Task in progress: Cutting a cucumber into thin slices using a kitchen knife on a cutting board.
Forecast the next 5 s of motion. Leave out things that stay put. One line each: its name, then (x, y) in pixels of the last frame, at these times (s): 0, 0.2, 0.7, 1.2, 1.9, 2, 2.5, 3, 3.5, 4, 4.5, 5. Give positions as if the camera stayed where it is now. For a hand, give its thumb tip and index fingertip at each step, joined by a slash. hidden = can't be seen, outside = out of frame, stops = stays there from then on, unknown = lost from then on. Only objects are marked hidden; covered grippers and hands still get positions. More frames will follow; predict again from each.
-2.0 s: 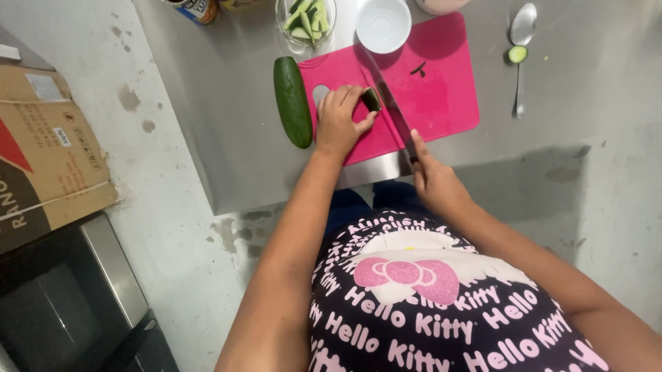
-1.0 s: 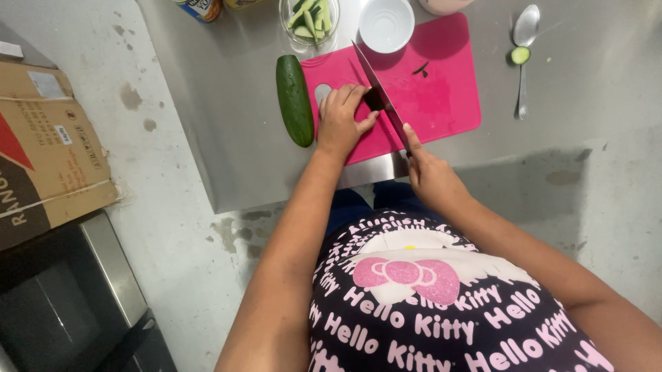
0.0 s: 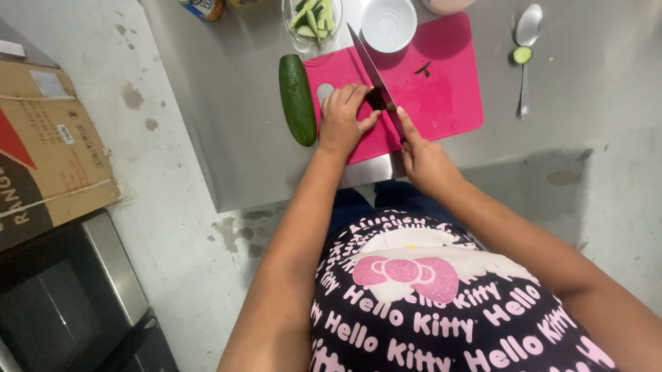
large kitchen knife: (382, 89) (388, 106) (398, 115) (394, 115) (395, 117) (394, 117) (389, 111) (395, 117) (400, 124) (397, 120) (389, 104) (392, 110)
right hand: (406, 149)/(399, 110) (411, 162)/(403, 126) (421, 169)/(415, 133) (419, 170)/(412, 134) (419, 173)/(412, 136) (418, 172)/(412, 136) (412, 168)/(404, 131) (420, 177)/(413, 140) (424, 180)/(416, 142) (421, 175)/(412, 137) (410, 163)/(401, 125) (413, 168)/(404, 129)

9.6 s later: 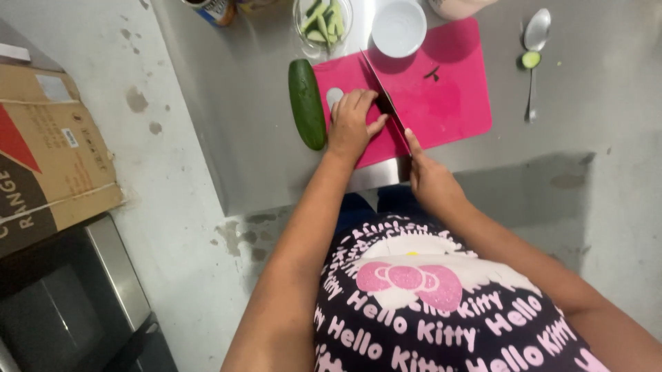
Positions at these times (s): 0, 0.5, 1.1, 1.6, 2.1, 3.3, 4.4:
large kitchen knife: (395, 114) (406, 124) (405, 124) (428, 118) (401, 137) (403, 147) (401, 151)
small dark-skinned cucumber piece: (383, 104) (382, 102) (381, 102) (371, 108) (357, 115) (362, 121) (363, 121)
left hand: (386, 117)/(377, 95) (385, 115)/(375, 95) (384, 115)/(374, 95) (380, 121)/(369, 97) (366, 126)/(351, 107) (368, 134)/(355, 108) (368, 131)/(358, 110)
right hand: (414, 168)/(407, 132) (429, 180)/(421, 142) (430, 180)/(421, 143) (451, 183)/(449, 143) (434, 189)/(425, 151) (441, 195)/(430, 161) (438, 193)/(427, 162)

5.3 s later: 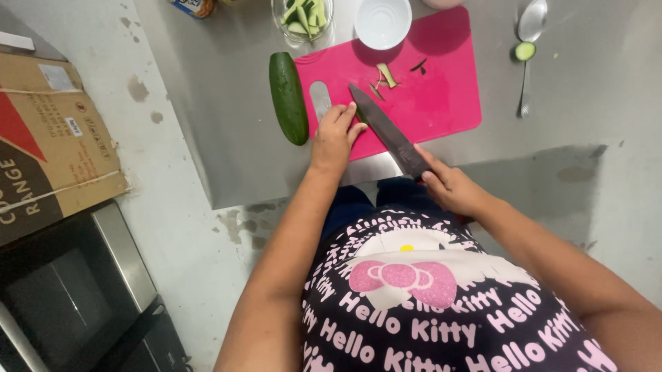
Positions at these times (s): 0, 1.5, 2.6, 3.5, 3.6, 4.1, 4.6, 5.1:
large kitchen knife: (393, 137) (385, 137) (409, 125) (396, 132) (400, 133) (411, 129) (389, 144) (387, 148)
small dark-skinned cucumber piece: (361, 116) (359, 111) (354, 114) (354, 121) (354, 123) (357, 130) (352, 126) (355, 125)
left hand: (366, 126)/(355, 105) (366, 121)/(356, 102) (358, 127)/(348, 104) (362, 132)/(346, 113) (363, 133)/(343, 117) (354, 135)/(351, 131) (354, 136)/(345, 118) (358, 133)/(350, 119)
right hand: (426, 177)/(414, 148) (415, 174)/(402, 148) (441, 179)/(428, 148) (432, 177)/(423, 145) (437, 178)/(428, 146) (448, 175)/(440, 144) (423, 185)/(413, 157) (423, 191)/(414, 160)

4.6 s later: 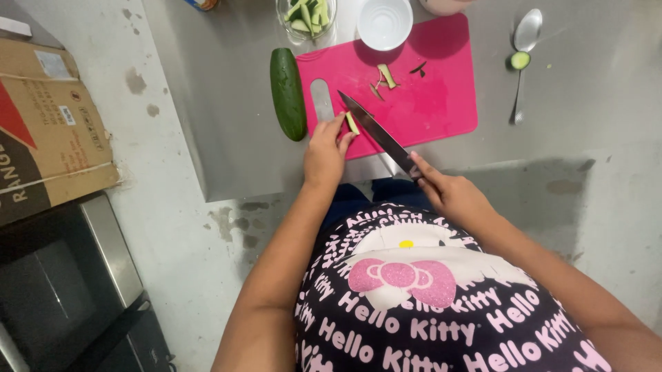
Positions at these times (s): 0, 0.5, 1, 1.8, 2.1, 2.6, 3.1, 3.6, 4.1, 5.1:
large kitchen knife: (388, 143) (386, 147) (378, 141) (384, 131) (399, 127) (412, 127) (414, 127) (428, 137) (393, 147) (389, 143)
left hand: (353, 133)/(345, 115) (357, 130)/(350, 116) (359, 130)/(354, 116) (364, 126)/(348, 115) (357, 125)/(345, 112) (348, 119)/(339, 103) (353, 132)/(348, 115) (352, 132)/(343, 107) (360, 132)/(345, 115) (363, 131)/(352, 114)
right hand: (421, 185)/(412, 156) (420, 190)/(412, 159) (407, 186)/(399, 153) (420, 176)/(401, 149) (431, 174)/(415, 148) (438, 173)/(430, 145) (451, 172)/(442, 141) (473, 179)/(461, 150) (435, 191)/(421, 160) (427, 188)/(414, 159)

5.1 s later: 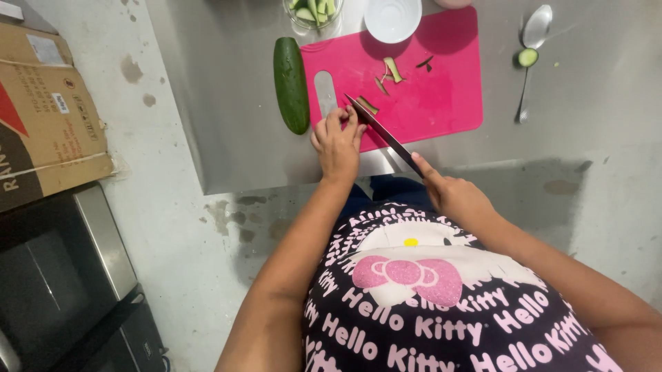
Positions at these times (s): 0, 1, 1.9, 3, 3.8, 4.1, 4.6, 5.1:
large kitchen knife: (391, 141) (386, 137) (393, 129) (429, 136) (425, 158) (432, 161) (441, 165) (450, 159)
small dark-skinned cucumber piece: (360, 117) (362, 117) (356, 104) (361, 113) (373, 116) (375, 126) (375, 132) (377, 134)
left hand: (364, 127)/(354, 110) (368, 130)/(355, 108) (362, 112)/(347, 97) (369, 123)/(354, 110) (380, 129)/(371, 101) (371, 123)/(373, 117) (372, 134)/(367, 129) (369, 131)/(370, 131)
right hand: (429, 187)/(416, 157) (420, 185)/(409, 153) (426, 178)/(417, 145) (471, 186)/(473, 178) (467, 196)/(483, 207) (481, 205)/(498, 203) (493, 200)/(508, 198) (493, 185)/(503, 177)

